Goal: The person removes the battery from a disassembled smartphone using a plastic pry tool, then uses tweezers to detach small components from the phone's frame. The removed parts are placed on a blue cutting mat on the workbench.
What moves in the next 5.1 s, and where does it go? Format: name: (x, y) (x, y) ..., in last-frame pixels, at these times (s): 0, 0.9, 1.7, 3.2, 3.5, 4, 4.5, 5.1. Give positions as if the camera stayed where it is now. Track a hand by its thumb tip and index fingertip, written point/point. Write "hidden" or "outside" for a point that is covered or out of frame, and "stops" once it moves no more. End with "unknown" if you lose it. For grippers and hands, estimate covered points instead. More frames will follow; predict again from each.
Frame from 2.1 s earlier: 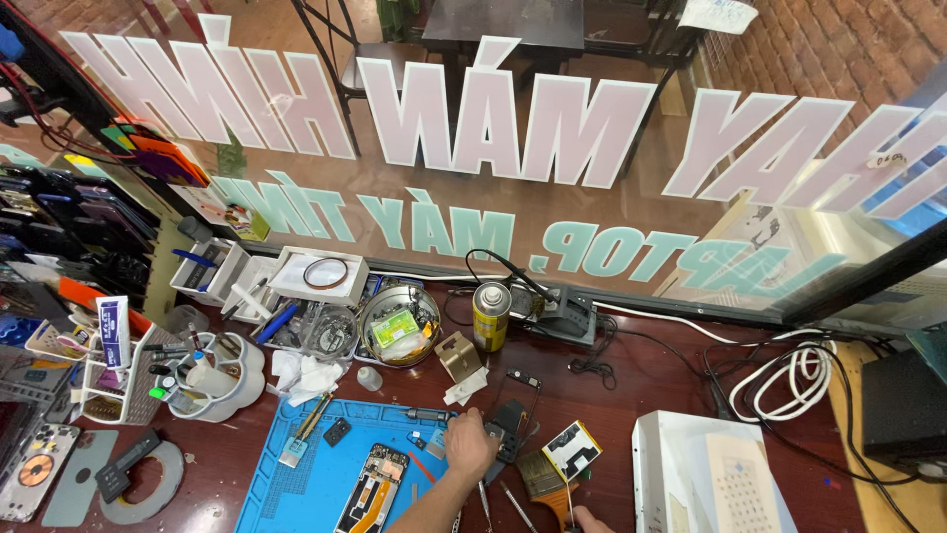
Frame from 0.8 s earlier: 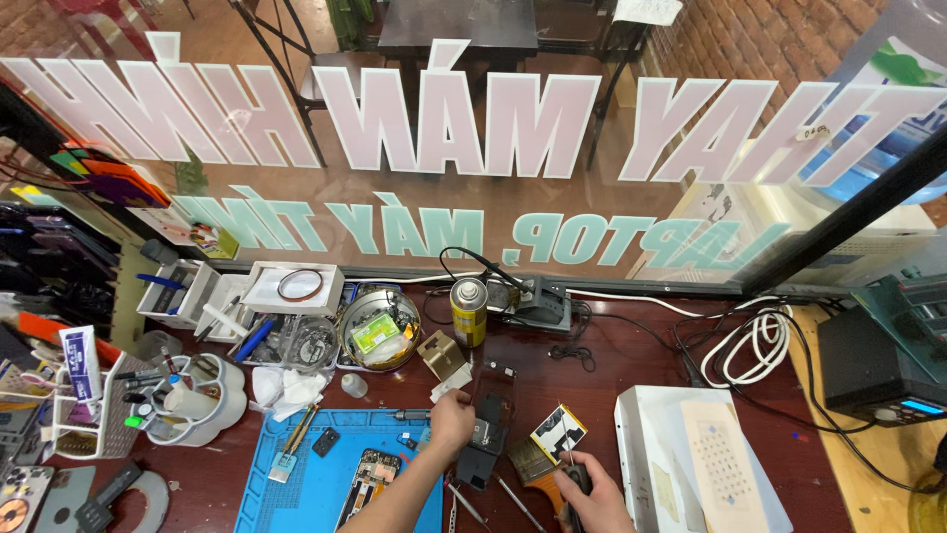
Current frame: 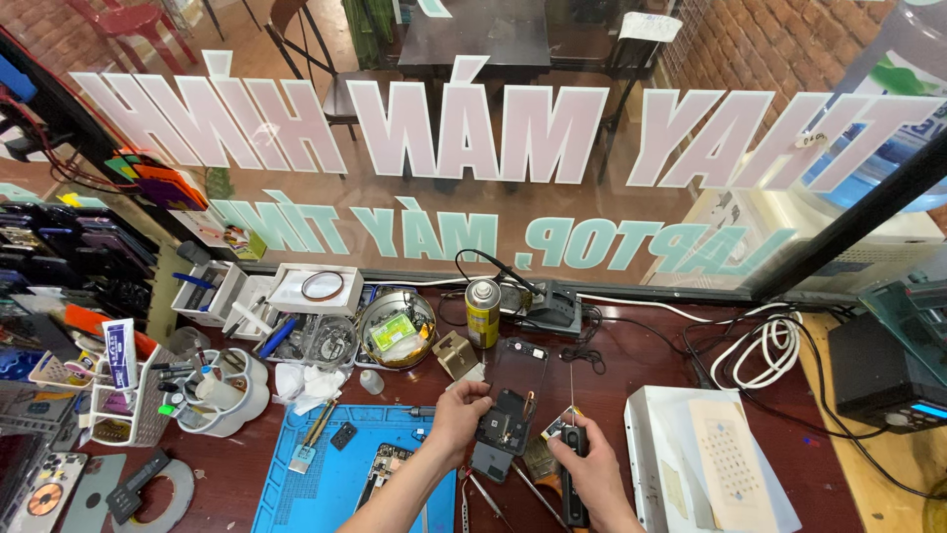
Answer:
black phone mid-frame: (509, 403) (574, 409) (690, 465) (665, 431) (633, 424) (520, 433) (532, 443) (492, 449)
black electric glue-remover tool with thin rod: (574, 471) (615, 468) outside (793, 529) (786, 517) (760, 510) (749, 498) (713, 436)
left hand: (489, 400)/(491, 392) (550, 440)/(557, 411) (645, 465)/(659, 437) (617, 431)/(628, 410) (581, 425)/(588, 409) (493, 435)/(497, 433) (509, 456)/(511, 451) (474, 479)/(465, 463)
right hand: (551, 444)/(561, 423) (601, 427)/(621, 411) (763, 532)/(778, 507) (784, 470)/(765, 444) (777, 463)/(764, 439) (733, 506)/(755, 488) (726, 492)/(745, 474) (677, 405)/(682, 382)

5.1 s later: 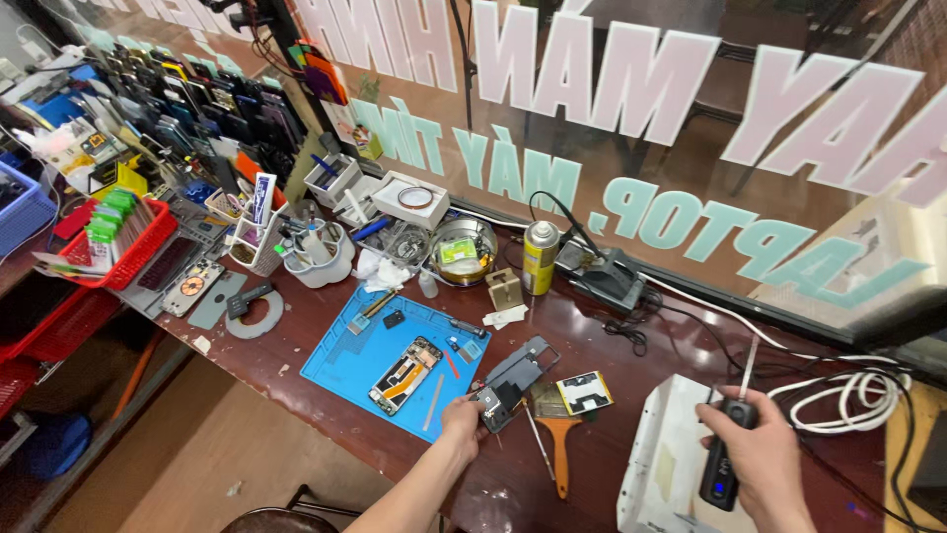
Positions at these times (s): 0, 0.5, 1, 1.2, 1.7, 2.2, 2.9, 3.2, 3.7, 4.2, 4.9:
black phone mid-frame: (511, 388) (502, 402) (490, 397) (481, 400) (479, 398) (489, 392) (500, 410) (500, 410) (511, 396) (518, 375) (537, 367)
black electric glue-remover tool with thin rod: (727, 453) (540, 420) (516, 403) (515, 401) (506, 403) (511, 403) (476, 374) (494, 384) (572, 459) (589, 457) (584, 421)
small black speaker module: hidden hidden hidden hidden (460, 325) (438, 335) (390, 363) (370, 351) stops
left hand: (485, 403)/(483, 389) (468, 389)/(461, 372) (493, 373)/(499, 367) (483, 368)/(496, 363) (481, 368)/(485, 364) (457, 372)/(459, 369) (403, 382)/(406, 377) (397, 375)/(397, 369) (486, 416)/(483, 380) (510, 410)/(492, 354) (490, 331)/(546, 367)
right hand: (699, 409)/(717, 392) (526, 387)/(533, 376) (502, 371)/(511, 361) (501, 366)/(512, 355) (488, 373)/(497, 358) (500, 365)/(505, 356) (462, 349)/(472, 340) (483, 353)/(491, 347) (564, 417)/(575, 407) (568, 427)/(583, 409) (561, 379)/(571, 365)

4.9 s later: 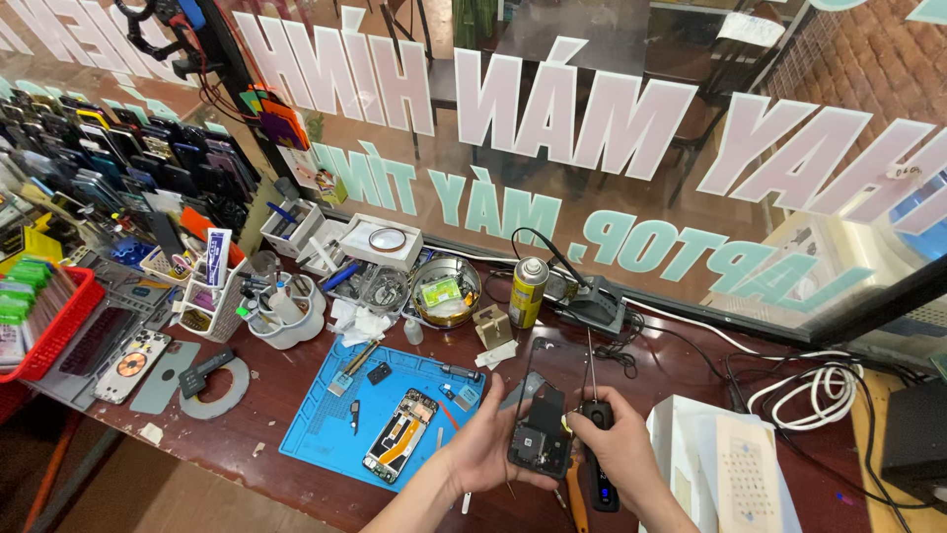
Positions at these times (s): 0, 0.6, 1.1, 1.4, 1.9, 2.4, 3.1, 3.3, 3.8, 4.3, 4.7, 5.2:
black phone mid-frame: (546, 407) (509, 411) (480, 418) (471, 394) (479, 365) (473, 395) (539, 411) (503, 413) (456, 413) (478, 409) (468, 415) (463, 417)
black electric glue-remover tool with thin rod: (599, 456) (546, 456) (515, 447) (505, 427) (498, 409) (515, 432) (572, 460) (550, 448) (506, 433) (525, 433) (503, 440) (497, 444)
opened phone body with orange flex cable: (400, 435) (400, 435) (400, 435) (400, 435) (400, 435) (400, 435) (412, 414) (344, 392) (299, 384) (286, 389) stops
left hand: (492, 376)/(552, 405) (507, 428)/(481, 384) (490, 469)/(453, 384) (470, 440)/(445, 366) (456, 397)/(458, 336) (440, 427)/(459, 361) (453, 437)/(450, 362) (381, 411)/(375, 341) (349, 400)/(340, 343) (448, 409)/(457, 392) (442, 413)/(461, 384) (431, 422)/(459, 380)
right hand: (570, 416)/(576, 399) (524, 415)/(534, 402) (494, 431)/(505, 416) (487, 409)/(498, 398) (489, 380)/(498, 378) (521, 395)/(534, 386) (581, 430)/(598, 425) (550, 420)/(564, 412) (490, 410)/(503, 408) (507, 408)/(528, 400) (489, 423)/(502, 400) (482, 425)/(496, 397)

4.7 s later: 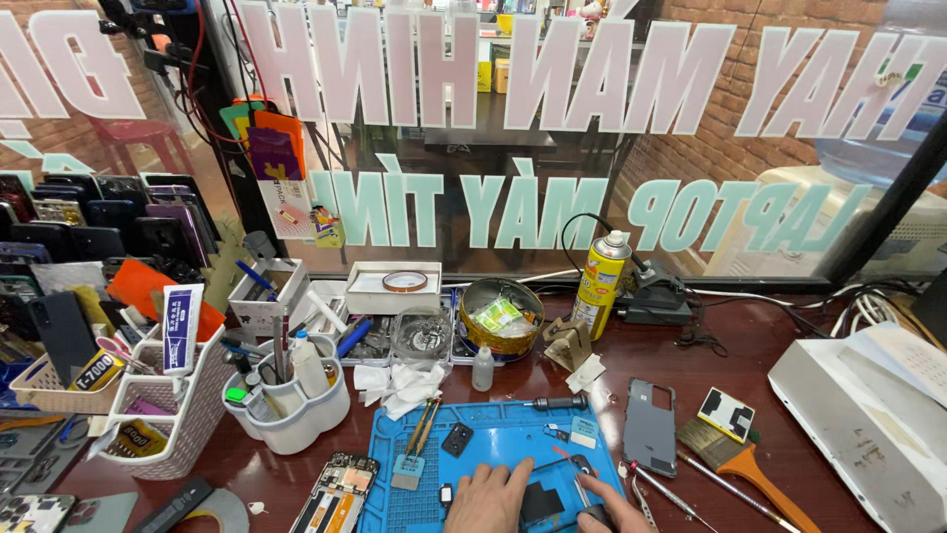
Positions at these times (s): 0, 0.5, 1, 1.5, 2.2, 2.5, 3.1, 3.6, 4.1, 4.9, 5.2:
black electric glue-remover tool with thin rod: (599, 520) (595, 529) outside outside outside outside outside outside outside (592, 528) outside
left hand: (515, 508)/(523, 460) (507, 527)/(524, 451) outside/(510, 435) outside/(509, 439) outside/(507, 439) outside/(508, 440) outside/(511, 441) stops
right hand: (574, 502)/(571, 469) (567, 509)/(562, 468) outside/(562, 501) outside/(561, 508) outside/(555, 504) outside/(558, 502) outside/(577, 501) outside/(572, 500) outside/(570, 499) (564, 518)/(554, 476) (576, 532)/(566, 492)

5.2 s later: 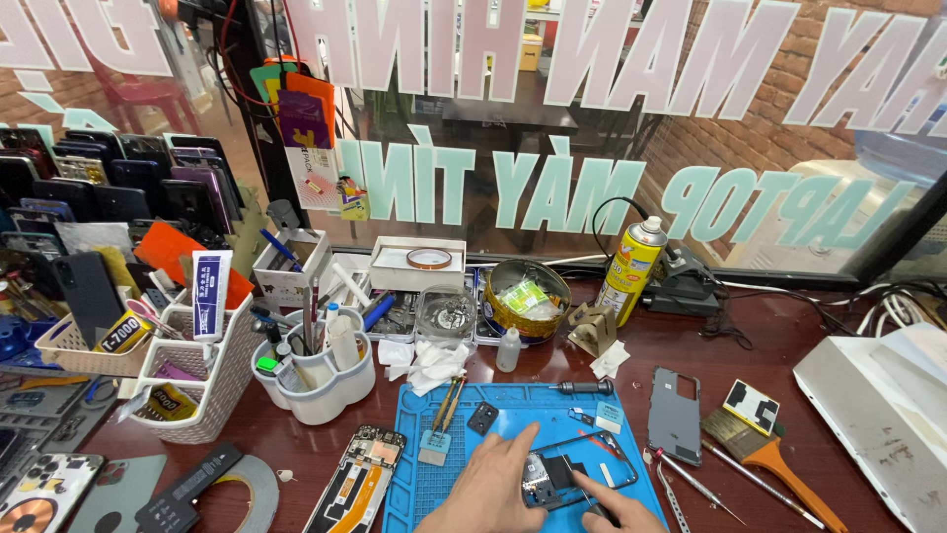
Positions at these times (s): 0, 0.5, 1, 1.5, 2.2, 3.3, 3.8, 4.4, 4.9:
black electric glue-remover tool with thin rod: (604, 517) hidden hidden hidden outside outside outside outside outside
left hand: (534, 514)/(529, 427) (519, 478)/(526, 434) (538, 531)/(526, 425) (546, 531)/(529, 421) (535, 527)/(521, 411) (532, 529)/(521, 411) (529, 528)/(511, 449) (527, 526)/(507, 463) (529, 527)/(507, 464)
right hand: (584, 512)/(575, 473) (581, 508)/(565, 471) (572, 523)/(551, 486) (578, 525)/(559, 487) outside/(566, 492) outside/(553, 506) outside/(552, 506) outside/(545, 503) outside/(545, 502)

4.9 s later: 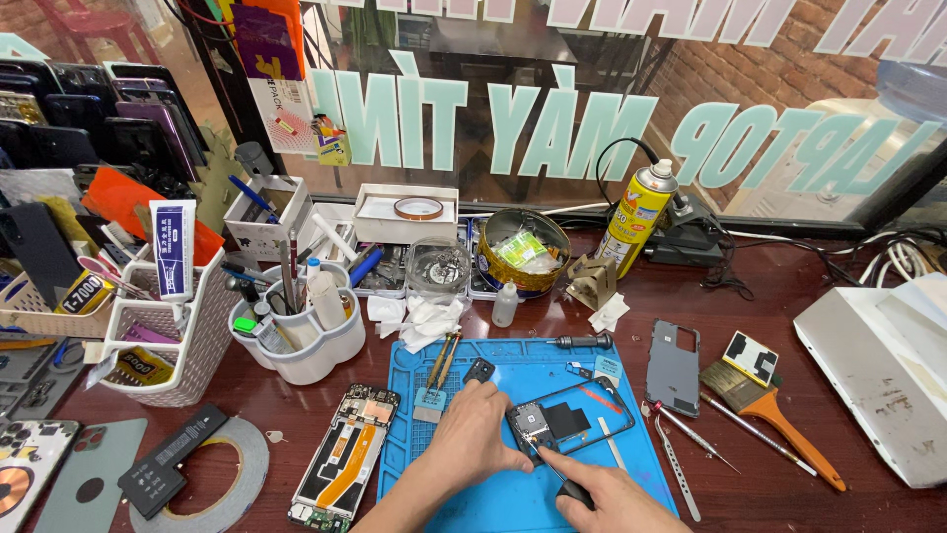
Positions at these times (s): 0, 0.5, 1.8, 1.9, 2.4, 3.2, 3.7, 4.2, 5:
black electric glue-remover tool with thin rod: (577, 495) (572, 490) (571, 485) (572, 482) (592, 502) (588, 502) (574, 485) (588, 479) (654, 522)
left hand: (525, 475)/(503, 416) (524, 475)/(502, 415) (525, 473)/(504, 417) (526, 474)/(505, 416) (526, 475)/(504, 416) (524, 475)/(502, 415) (524, 473)/(504, 416) (527, 478)/(508, 383) (516, 435)/(511, 428)
right hand: (565, 503)/(540, 451) (554, 496)/(536, 445) (554, 492)/(534, 443) (557, 492)/(537, 443) (575, 512)/(548, 463) (574, 512)/(551, 464) (557, 494)/(539, 447) (565, 479)/(548, 429) outside/(626, 500)

